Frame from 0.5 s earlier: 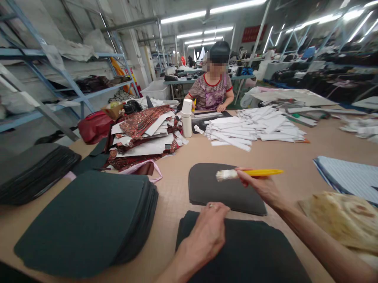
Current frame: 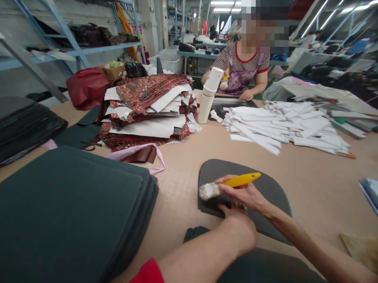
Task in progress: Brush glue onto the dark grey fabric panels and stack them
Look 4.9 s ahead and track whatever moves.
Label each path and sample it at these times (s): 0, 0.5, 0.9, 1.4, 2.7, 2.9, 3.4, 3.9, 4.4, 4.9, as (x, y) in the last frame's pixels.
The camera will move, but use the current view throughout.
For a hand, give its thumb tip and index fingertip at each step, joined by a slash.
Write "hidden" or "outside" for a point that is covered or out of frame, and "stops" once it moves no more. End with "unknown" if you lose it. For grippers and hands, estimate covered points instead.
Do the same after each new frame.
yellow-handled glue brush: (230, 183) (225, 177) (220, 156) (226, 148) (313, 178) (330, 195) outside (246, 196) (229, 197) (345, 239)
left hand: (251, 232)/(249, 220) (252, 235)/(249, 221) (244, 229)/(244, 217) (224, 202)/(229, 189) (216, 201)/(231, 188) (218, 200)/(232, 188) (221, 201)/(233, 189) (207, 186)/(213, 176) (209, 189)/(217, 181) (211, 189)/(218, 179)
right hand: (219, 186)/(217, 185) (214, 181)/(212, 181) (212, 157)/(213, 158) (221, 150)/(218, 148) (303, 173)/(296, 173) (318, 188)/(311, 189) (361, 251)/(346, 244) (234, 194)/(234, 199) (220, 199)/(223, 205) (328, 232)/(335, 245)

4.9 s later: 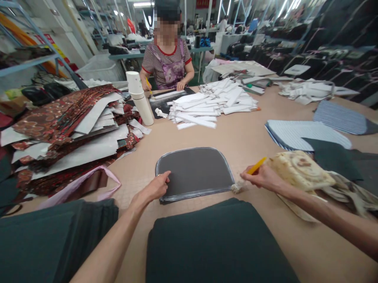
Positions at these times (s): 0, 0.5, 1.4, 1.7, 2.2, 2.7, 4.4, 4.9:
yellow-handled glue brush: (249, 174) (280, 164) (274, 145) (328, 153) outside outside outside outside
dark grey fabric panel: (194, 172) (194, 172) (195, 147) (251, 149) (266, 224) outside outside outside
left hand: (164, 186)/(171, 174) (195, 192)/(200, 172) (184, 157)/(187, 154) (202, 184)/(205, 170) unknown
right hand: (241, 175)/(247, 181) (263, 163)/(263, 166) (250, 158)/(253, 138) (284, 160)/(283, 143) outside outside/(333, 272) outside/(299, 268) outside/(299, 268)

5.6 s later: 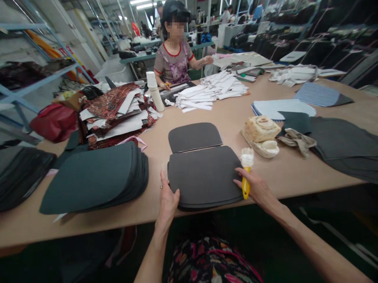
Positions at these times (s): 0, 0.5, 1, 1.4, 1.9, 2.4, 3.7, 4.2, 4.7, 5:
yellow-handled glue brush: (247, 172) (247, 173) (247, 172) (245, 173) (247, 175) (212, 163) hidden hidden (248, 161) (249, 164)
dark grey fabric panel: (206, 175) (206, 177) (205, 176) (205, 175) (206, 181) (208, 171) (196, 167) (195, 166) (205, 171) (207, 158)
left hand: (178, 189)/(160, 171) (178, 190)/(159, 172) (178, 189)/(164, 171) (186, 178)/(188, 168) (209, 181)/(209, 168) (205, 181)/(210, 164) (171, 169)/(170, 166) (171, 168)/(170, 167) unknown
right hand: (237, 180)/(235, 172) (235, 182)/(236, 174) (235, 181)/(235, 173) (235, 180)/(234, 172) (239, 180)/(236, 172) (209, 167)/(205, 166) unknown

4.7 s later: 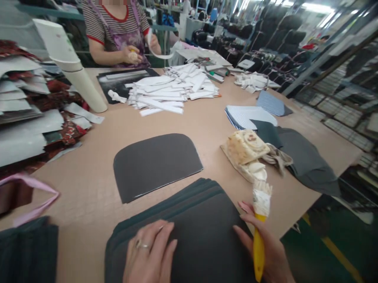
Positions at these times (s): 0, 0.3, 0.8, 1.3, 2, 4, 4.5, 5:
yellow-handled glue brush: (260, 224) (260, 228) (255, 224) (249, 225) (254, 222) (244, 215) stops
dark grey fabric panel: (189, 252) (194, 235) (216, 225) (215, 219) (206, 224) (187, 265) outside (187, 266)
right hand: (237, 228)/(240, 216) (241, 233)/(241, 221) (245, 229)/(239, 218) (240, 230)/(233, 220) (243, 228)/(237, 219) (230, 220)/(227, 214) unknown

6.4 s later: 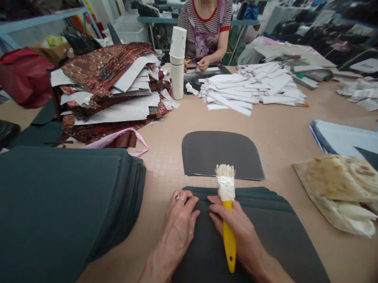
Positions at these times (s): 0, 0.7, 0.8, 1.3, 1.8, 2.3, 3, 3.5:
yellow-handled glue brush: (228, 215) (225, 213) (225, 213) (224, 213) (255, 220) (304, 229) (309, 231) (345, 269)
dark grey fabric panel: (245, 248) (240, 243) (241, 243) (241, 245) (244, 252) (244, 247) (251, 273) (250, 270)
left hand: (193, 209)/(201, 201) (194, 210)/(200, 199) (194, 209)/(200, 199) (194, 209)/(201, 201) (194, 210)/(199, 202) (241, 229)/(236, 208) (187, 237)/(181, 213) (178, 253)/(164, 230)
right hand: (217, 216)/(210, 210) (215, 214)/(207, 209) (215, 213)/(207, 209) (216, 215)/(206, 211) (245, 220)/(235, 210) (285, 229)/(279, 214) (289, 232)/(283, 216) (310, 268)/(323, 238)

